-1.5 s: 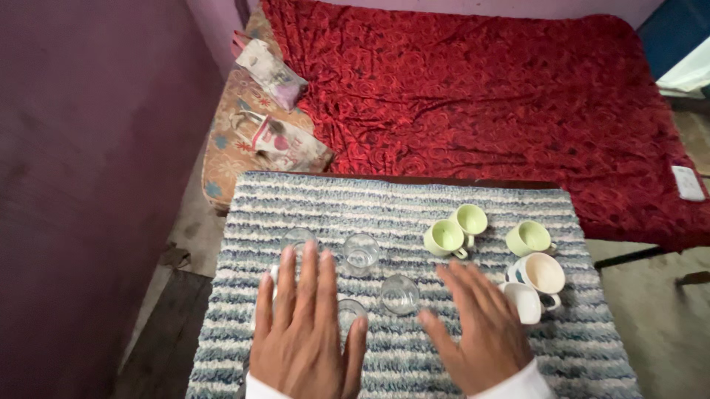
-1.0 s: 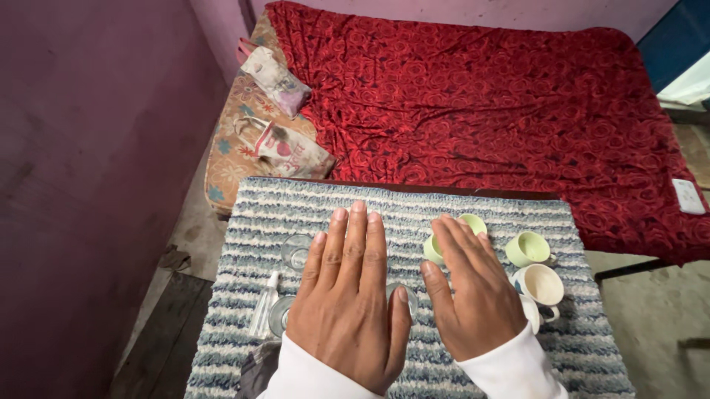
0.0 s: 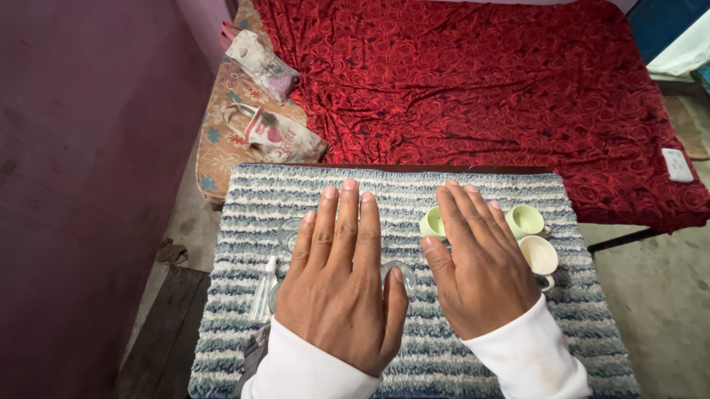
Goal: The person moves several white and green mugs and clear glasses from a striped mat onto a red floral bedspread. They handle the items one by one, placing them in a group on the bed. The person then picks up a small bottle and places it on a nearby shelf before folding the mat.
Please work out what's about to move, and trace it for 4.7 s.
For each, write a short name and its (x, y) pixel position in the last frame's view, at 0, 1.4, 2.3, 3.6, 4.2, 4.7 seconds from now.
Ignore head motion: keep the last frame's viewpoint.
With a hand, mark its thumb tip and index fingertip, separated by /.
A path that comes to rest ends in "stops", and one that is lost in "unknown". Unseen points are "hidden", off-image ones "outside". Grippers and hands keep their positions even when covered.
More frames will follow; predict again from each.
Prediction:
left hand: (394, 271)/(359, 197) (403, 271)/(387, 198) (575, 256)/(568, 192) (485, 277)/(474, 262) (483, 285)/(472, 267) (495, 290)/(479, 263)
right hand: (428, 240)/(446, 189) (448, 250)/(447, 218) (592, 240)/(583, 205) (519, 301)/(513, 278) (514, 299)/(504, 288) (522, 288)/(512, 280)

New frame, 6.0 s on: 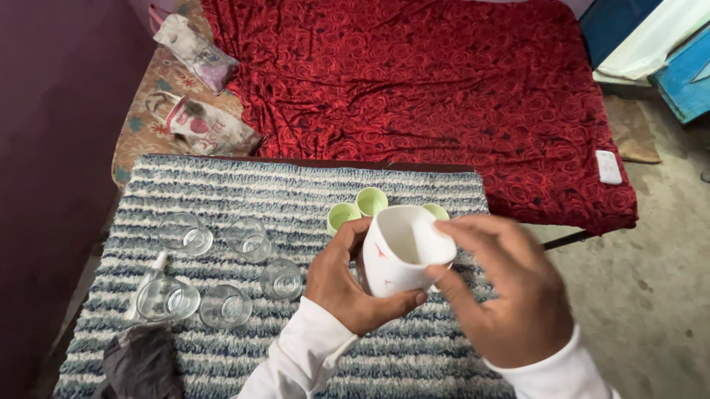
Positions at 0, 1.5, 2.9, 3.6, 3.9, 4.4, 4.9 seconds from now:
square white mug: (406, 250) (570, 240) (563, 172) (561, 156) (555, 144) (524, 133) (502, 120)
left hand: (421, 297)/(376, 224) (592, 293)/(534, 202) (547, 220)/(502, 199) (580, 185)/(510, 172) (574, 165)/(514, 165) (532, 151)/(503, 153) (495, 168)/(481, 161)
right hand: (437, 270)/(446, 230) (591, 218)/(569, 249) (606, 180)/(579, 200) (593, 179)/(564, 194) (578, 168)/(552, 180) (542, 151)/(521, 155) (521, 132)/(511, 144)

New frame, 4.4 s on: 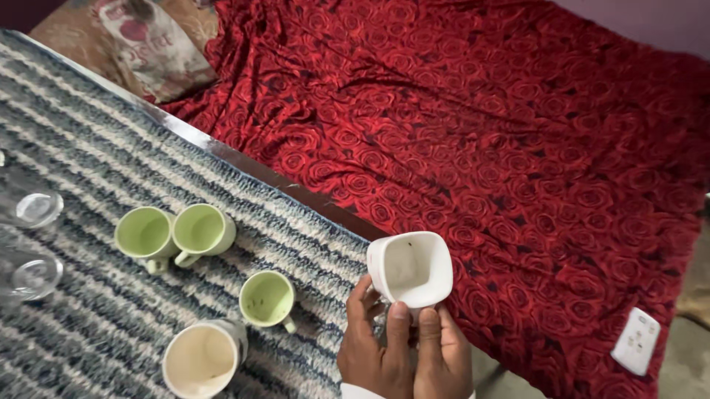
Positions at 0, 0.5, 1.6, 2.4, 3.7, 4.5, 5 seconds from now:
square white mug: (410, 269) (441, 221) (448, 217) (438, 209) stops
round white mug with blue pattern: (205, 357) (205, 357) (205, 357) (205, 357) (209, 371) (196, 373) (181, 362)
left hand: (399, 307)/(369, 279) (389, 279)/(377, 259) (373, 288)/(366, 274) (373, 282)/(360, 265) (174, 374)/(151, 352) (155, 390)/(150, 360) (148, 392)/(125, 353)
right hand: (430, 310)/(411, 291) (458, 251)/(440, 257) (453, 234)/(443, 235) (366, 266)/(373, 249) (250, 372)/(247, 358) (233, 375)/(235, 384) outside/(213, 356)

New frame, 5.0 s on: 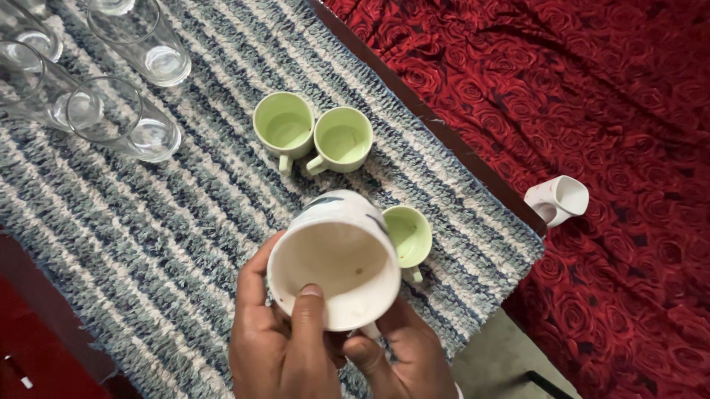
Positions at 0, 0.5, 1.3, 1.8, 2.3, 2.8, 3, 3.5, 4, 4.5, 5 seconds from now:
round white mug with blue pattern: (335, 264) (475, 255) (569, 233) (611, 205) (581, 185) (554, 175) (537, 176) (537, 179) (528, 172) stops
left hand: (309, 284)/(284, 231) (436, 286)/(394, 235) (513, 247)/(504, 232) (513, 195)/(498, 197) (516, 197)/(496, 197) (518, 192)/(495, 194) (517, 193)/(493, 194) (522, 193)/(495, 194) (520, 196)/(493, 189) (519, 196)/(495, 198) (550, 184)/(533, 185)
right hand: (353, 345)/(358, 271) (537, 329)/(501, 297) (624, 282)/(575, 255) (648, 246)/(603, 250) (617, 212)/(592, 216) (572, 196)/(555, 193) (551, 193)/(533, 194) (553, 198)/(543, 198) (584, 195)/(577, 192) (618, 197)/(614, 188) (590, 204)/(584, 190)

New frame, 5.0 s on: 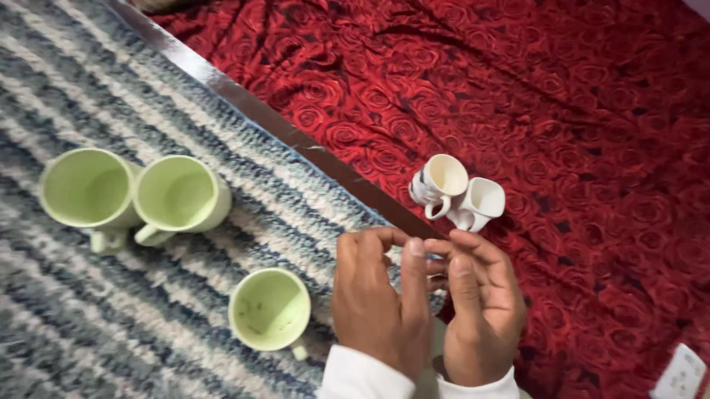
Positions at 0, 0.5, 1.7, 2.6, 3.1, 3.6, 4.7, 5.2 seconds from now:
light green mug: (270, 309) (270, 309) (267, 312) (387, 278) (477, 288) (523, 276) (512, 254) (499, 253)
left hand: (413, 249)/(399, 248) (202, 305)/(201, 293) (217, 341)/(209, 299) (331, 298)/(338, 274) (418, 338)/(408, 314) (422, 330)/(411, 308) (377, 328)/(367, 304) (381, 325)/(371, 302)
right hand: (462, 261)/(458, 239) (329, 312)/(336, 279) (255, 380)/(260, 343) (383, 338)/(389, 321) (479, 338)/(490, 324) (524, 309)/(537, 301) (507, 268)/(514, 263) (493, 266)/(500, 262)

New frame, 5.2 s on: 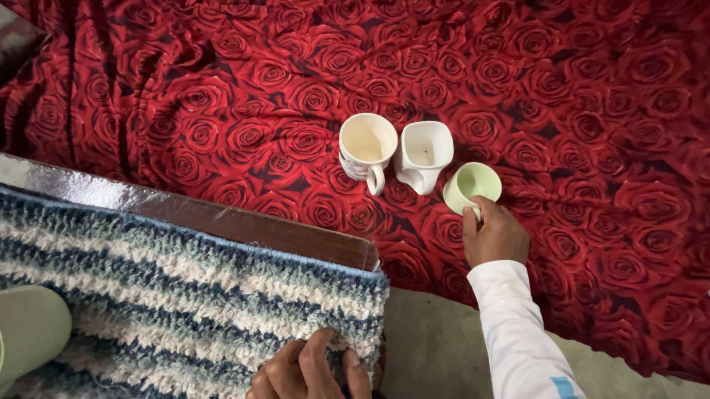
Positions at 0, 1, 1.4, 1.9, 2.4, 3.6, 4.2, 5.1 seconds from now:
light green mug: (473, 187) (461, 203) stops
left hand: (344, 351)/(322, 330) (332, 368)/(295, 344) outside/(246, 368) outside unknown
right hand: (467, 209)/(474, 201) (433, 235)/(461, 206) (328, 349)/(349, 295) (314, 338)/(312, 296) (232, 386)/(250, 337) outside outside outside

